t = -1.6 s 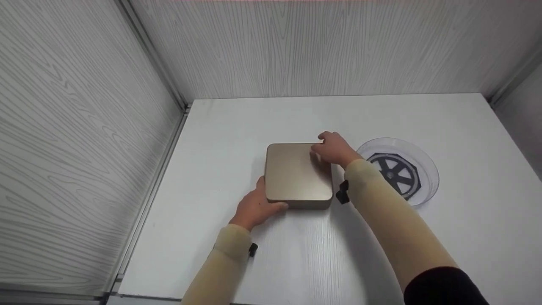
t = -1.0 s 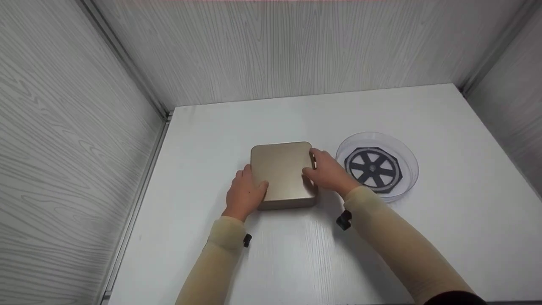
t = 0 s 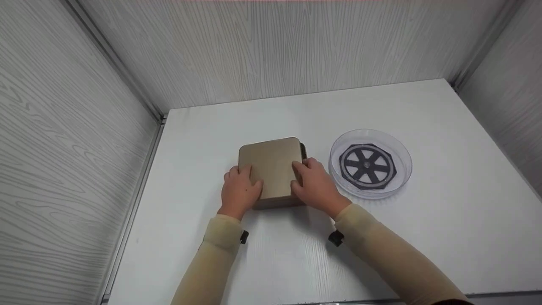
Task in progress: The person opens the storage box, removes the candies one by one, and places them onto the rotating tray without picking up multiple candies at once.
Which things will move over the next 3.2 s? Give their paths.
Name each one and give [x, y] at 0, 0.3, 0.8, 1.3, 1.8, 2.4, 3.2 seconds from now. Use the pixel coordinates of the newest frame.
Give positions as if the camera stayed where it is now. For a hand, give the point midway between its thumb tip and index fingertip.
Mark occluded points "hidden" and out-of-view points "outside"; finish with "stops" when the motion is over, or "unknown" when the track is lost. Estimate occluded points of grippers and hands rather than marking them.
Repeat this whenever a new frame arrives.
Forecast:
gold square tin lid: [270, 168] [252, 169] [222, 173] [205, 184] [208, 190] stops
left hand: [251, 167] [233, 167] [204, 169] [188, 181] [191, 186] [193, 188] [253, 164]
right hand: [290, 167] [271, 171] [240, 178] [222, 190] [225, 193] [228, 194] [271, 162]

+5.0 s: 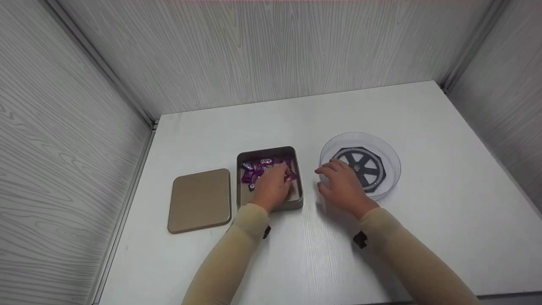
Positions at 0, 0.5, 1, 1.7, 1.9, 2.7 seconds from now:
purple wrapped candy: [290, 177] [293, 174] [299, 178] [323, 177] [339, 173] [352, 179]
left hand: [286, 174] [293, 170] [300, 169] [303, 173] [298, 173] [278, 179]
right hand: [315, 173] [299, 175] [294, 180] [319, 174] [336, 169] [348, 168]

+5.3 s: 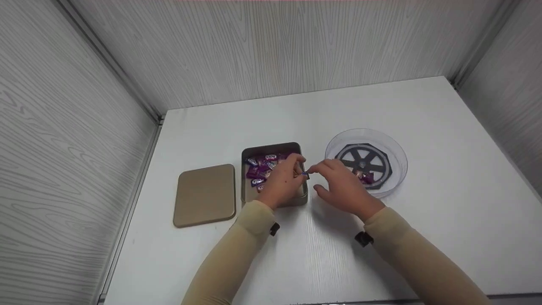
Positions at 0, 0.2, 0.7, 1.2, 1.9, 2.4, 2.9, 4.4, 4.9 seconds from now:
purple and blue wrapped candy: [302, 174] [304, 174] [308, 176] [312, 178] [355, 166] [366, 166] hidden [366, 169] [366, 169]
purple wrapped candy: hidden hidden hidden hidden hidden [278, 194] [278, 194] [290, 172] [301, 172]
left hand: [302, 163] [307, 164] [311, 169] [316, 173] [298, 173] [283, 174] [276, 183] [287, 171] [300, 167]
right hand: [309, 175] [305, 178] [305, 178] [312, 178] [350, 161] [363, 163] [360, 161] [324, 170] [306, 178]

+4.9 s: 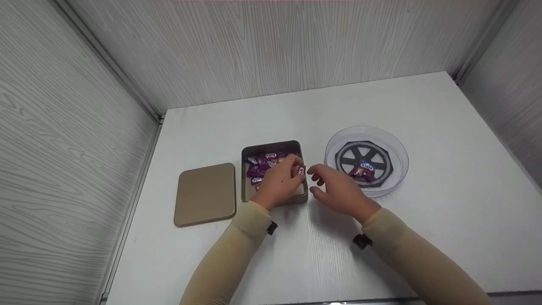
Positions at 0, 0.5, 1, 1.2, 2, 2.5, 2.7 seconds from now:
purple wrapped candy: [301, 171] [302, 176] [307, 180] [316, 180] [372, 163] [374, 170] [374, 170]
left hand: [300, 166] [304, 168] [311, 173] [310, 174] [286, 176] [273, 176] [268, 178]
right hand: [306, 176] [303, 179] [308, 182] [315, 179] [372, 163] stops

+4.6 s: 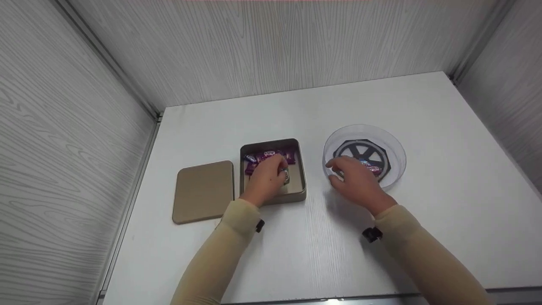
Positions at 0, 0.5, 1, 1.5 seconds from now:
purple and blue wrapped candy: [285, 175] [299, 174] [307, 176] [319, 180]
left hand: [282, 166] [297, 166] [306, 168] [308, 172]
right hand: [325, 167] [305, 178] [305, 179] [317, 177]

